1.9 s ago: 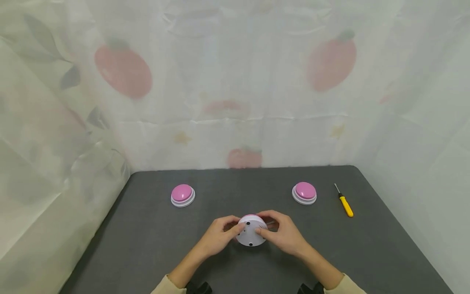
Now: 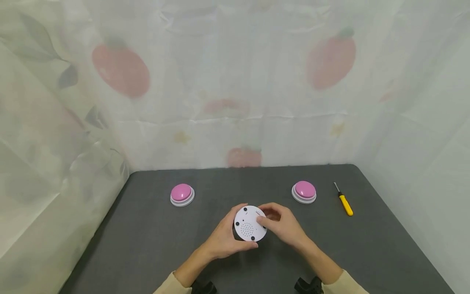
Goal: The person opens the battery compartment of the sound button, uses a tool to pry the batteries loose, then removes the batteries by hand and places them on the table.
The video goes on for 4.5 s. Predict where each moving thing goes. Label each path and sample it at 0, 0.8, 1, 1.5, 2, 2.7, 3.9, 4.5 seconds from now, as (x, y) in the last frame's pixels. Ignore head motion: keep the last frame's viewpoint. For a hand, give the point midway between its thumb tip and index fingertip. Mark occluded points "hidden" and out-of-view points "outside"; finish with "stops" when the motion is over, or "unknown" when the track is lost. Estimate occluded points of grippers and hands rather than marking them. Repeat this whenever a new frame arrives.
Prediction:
white battery cover: (256, 216) (256, 215) (257, 216) (256, 213) (253, 206) (260, 185) (263, 186) (263, 187)
right hand: (252, 216) (249, 217) (251, 218) (250, 216) (250, 208) (257, 183) (259, 185) (269, 184)

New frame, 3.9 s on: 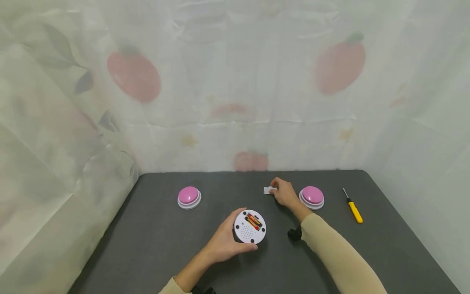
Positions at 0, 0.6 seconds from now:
right hand: (266, 189) (276, 188)

